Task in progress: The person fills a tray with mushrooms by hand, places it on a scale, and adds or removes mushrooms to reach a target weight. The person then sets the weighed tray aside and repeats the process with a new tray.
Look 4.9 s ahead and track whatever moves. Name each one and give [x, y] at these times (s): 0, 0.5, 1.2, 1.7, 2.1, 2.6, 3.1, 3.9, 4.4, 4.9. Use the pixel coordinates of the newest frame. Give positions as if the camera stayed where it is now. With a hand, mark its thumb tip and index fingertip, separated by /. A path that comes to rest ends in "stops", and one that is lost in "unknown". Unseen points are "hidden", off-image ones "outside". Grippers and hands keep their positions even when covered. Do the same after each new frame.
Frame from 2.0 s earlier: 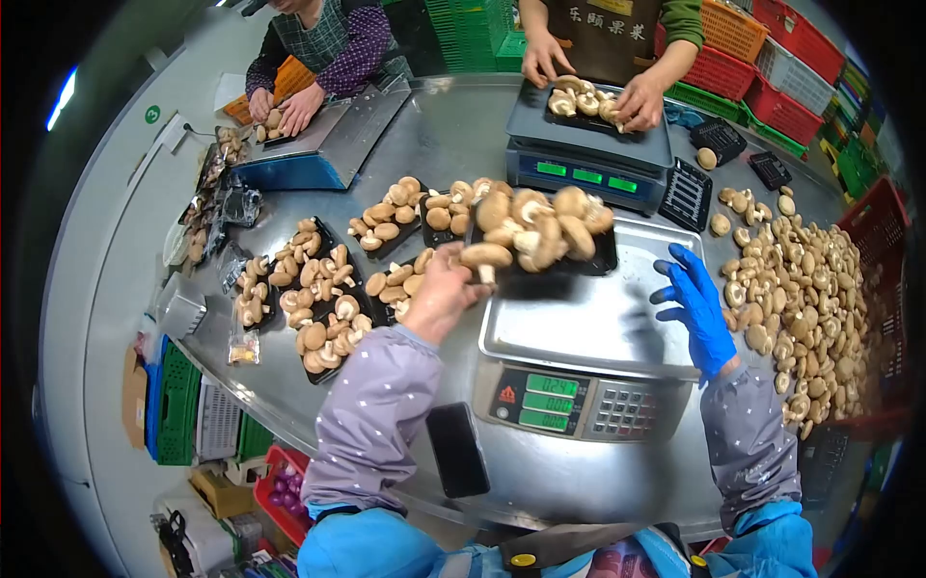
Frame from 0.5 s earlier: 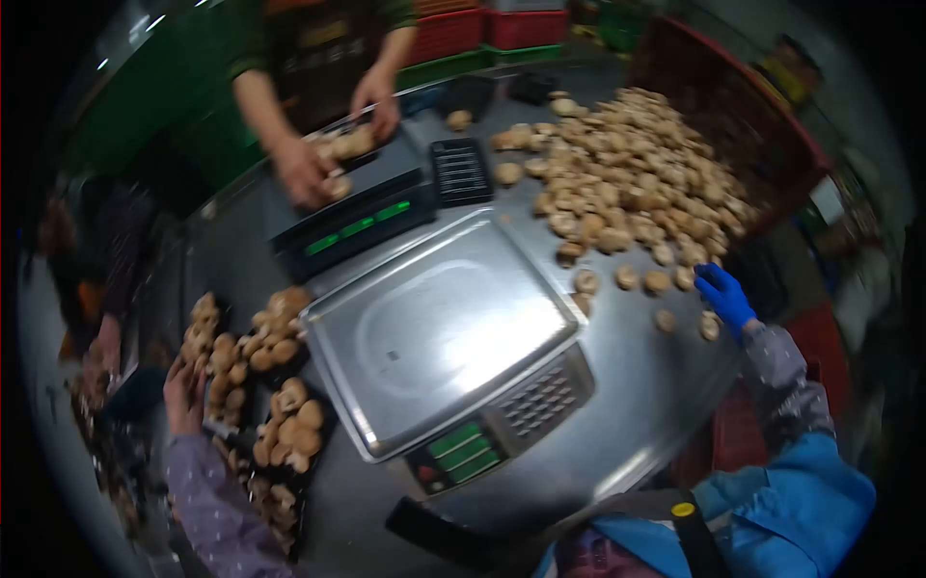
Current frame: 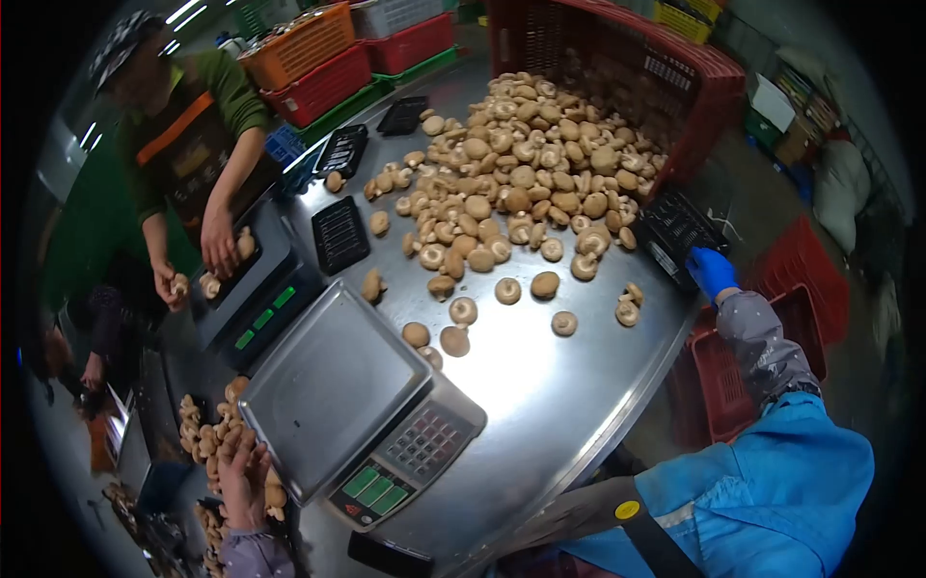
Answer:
black plastic tray of mushrooms: [677, 236] [680, 238] [586, 367] [566, 339] [561, 252] [562, 293] [560, 328] [427, 385] [343, 385] [330, 385]
brown mushroom: hidden hidden hidden hidden hidden hidden hidden hidden [472, 282] [336, 323]
left hand: [242, 445]/[237, 430] [422, 391]/[417, 373] [565, 381]/[568, 377] [531, 359]/[531, 348] [522, 252]/[523, 243] [535, 296]/[528, 281] [548, 373]/[536, 353] [421, 434]/[409, 404] [318, 443]/[313, 423] [311, 428]/[278, 415]
right hand: [688, 261]/[691, 258] [688, 267]/[690, 264] [630, 404]/[620, 392] [598, 273]/[608, 233] [541, 140]/[544, 122] [541, 242]/[534, 225] [608, 238]/[598, 235] [436, 381]/[409, 336] [474, 297]/[463, 276] [343, 345]/[330, 302]

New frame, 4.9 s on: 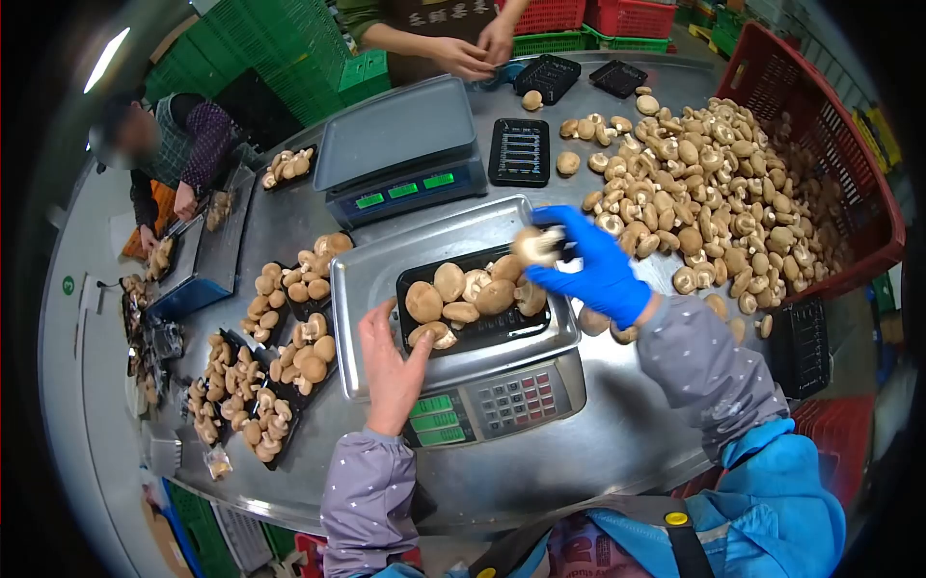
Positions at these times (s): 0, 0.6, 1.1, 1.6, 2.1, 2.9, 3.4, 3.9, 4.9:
black plastic tray of mushrooms: [472, 303] [472, 303] [472, 303] [472, 303] [472, 303] [472, 303] [466, 292] [424, 273] [179, 271]
brown mushroom: [537, 246] [453, 289] [453, 289] [453, 289] [453, 289] [453, 289] [452, 282] [400, 262] hidden
brown mushroom: hidden hidden [584, 248] [493, 286] [501, 300] [501, 300] [506, 295] [460, 276] hidden
brown mushroom: hidden hidden hidden hidden hidden [606, 312] [522, 262] [478, 241] hidden
left hand: [423, 333]/[391, 301] [421, 335]/[405, 309] [416, 316]/[401, 291] [455, 286]/[447, 263] [376, 272]/[380, 257] [358, 334]/[356, 317] [421, 343]/[410, 318] [377, 331]/[366, 305] [189, 291]/[186, 302]
right hand: [533, 272]/[539, 220] [587, 238]/[579, 215] [584, 261]/[582, 232] [505, 320]/[493, 293] [547, 282]/[544, 264] [625, 307]/[621, 296] [529, 285]/[533, 246] [489, 272]/[494, 229] [601, 256]/[604, 239]

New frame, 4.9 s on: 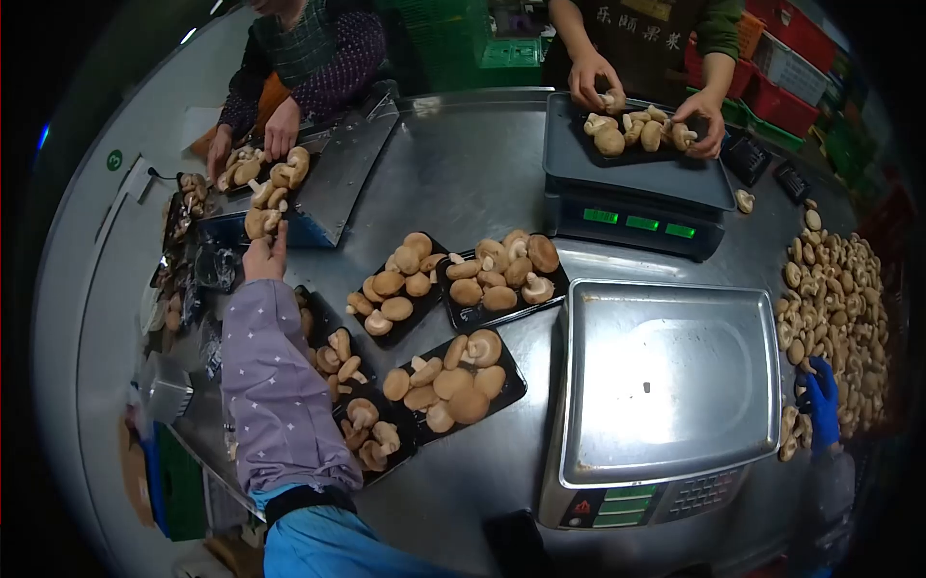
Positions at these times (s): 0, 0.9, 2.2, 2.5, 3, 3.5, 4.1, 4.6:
black plastic tray of mushrooms: hidden [851, 478] [856, 455] [769, 481] [810, 396] [794, 422] [779, 460] [760, 438]
brown mushroom: hidden hidden hidden hidden hidden hidden [777, 467] [751, 461]
left hand: [284, 225]/[271, 238] [503, 262]/[508, 245] [787, 495]/[780, 487] [788, 489]/[779, 494] [823, 374]/[820, 371] [800, 435]/[802, 416] [780, 490]/[784, 466] [755, 490]/[761, 456]
right hand: [810, 378]/[810, 361] [844, 491]/[852, 489] [858, 493]/[859, 491] [797, 509]/[799, 503] [872, 350]/[872, 339] [849, 402]/[844, 394] [860, 452]/[858, 436] [834, 441]/[845, 417]

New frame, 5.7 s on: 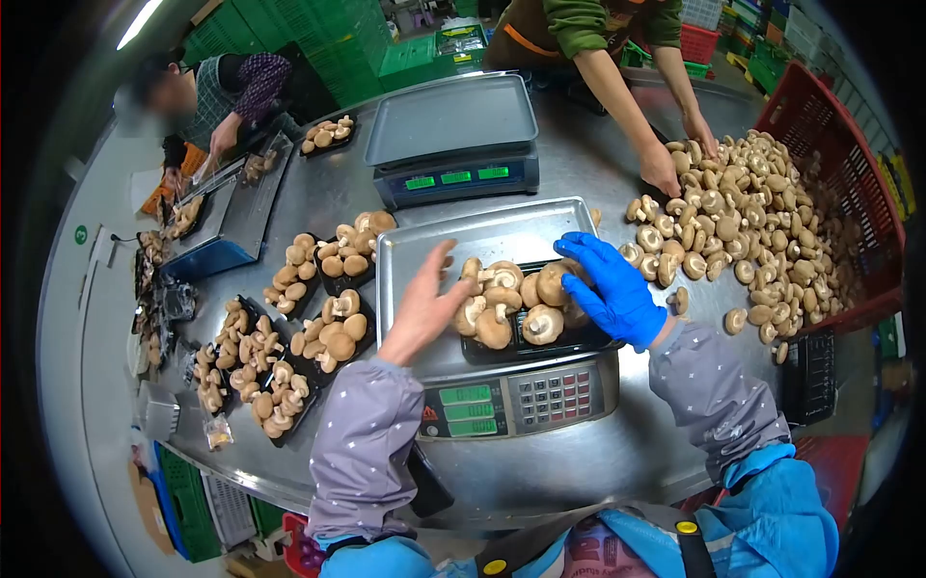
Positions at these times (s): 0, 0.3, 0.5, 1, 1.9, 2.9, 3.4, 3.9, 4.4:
black plastic tray of mushrooms: [538, 309] [533, 308] [533, 308] [533, 308] [533, 308] [279, 226] [203, 230] [199, 219] hidden
brown mushroom: [470, 275] [461, 263] [496, 298] [509, 307] [509, 310] [264, 239] hidden hidden hidden
left hand: [466, 281]/[449, 245] [459, 273]/[454, 243] [509, 325]/[520, 298] [500, 299]/[491, 265] [401, 318]/[401, 300] [268, 280]/[261, 256] [207, 253]/[207, 250] [251, 235]/[250, 230] [370, 234]/[370, 218]
right hand: [572, 284]/[569, 248] [585, 274]/[582, 245] [580, 276]/[580, 249] [545, 303]/[560, 252] [620, 287]/[624, 257] [529, 259]/[530, 222] [653, 258]/[659, 236] [781, 360]/[790, 345] [798, 402]/[804, 398]

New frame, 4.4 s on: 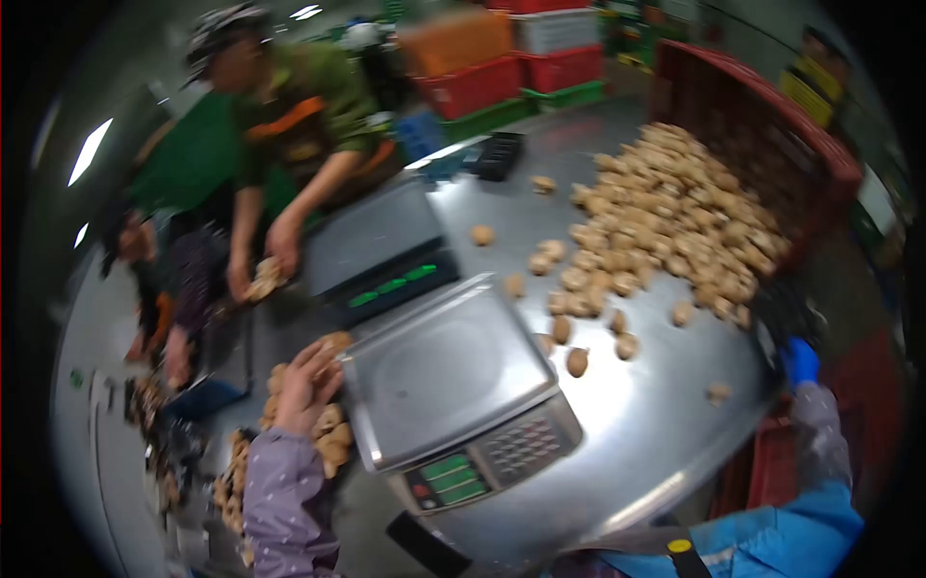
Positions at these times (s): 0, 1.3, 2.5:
black plastic tray of mushrooms: hidden [789, 316] [647, 273]
left hand: [323, 357]/[322, 343] [670, 408]/[668, 402] [629, 296]/[628, 290]
right hand: [782, 350]/[787, 343] [787, 346]/[789, 344] [613, 188]/[607, 178]

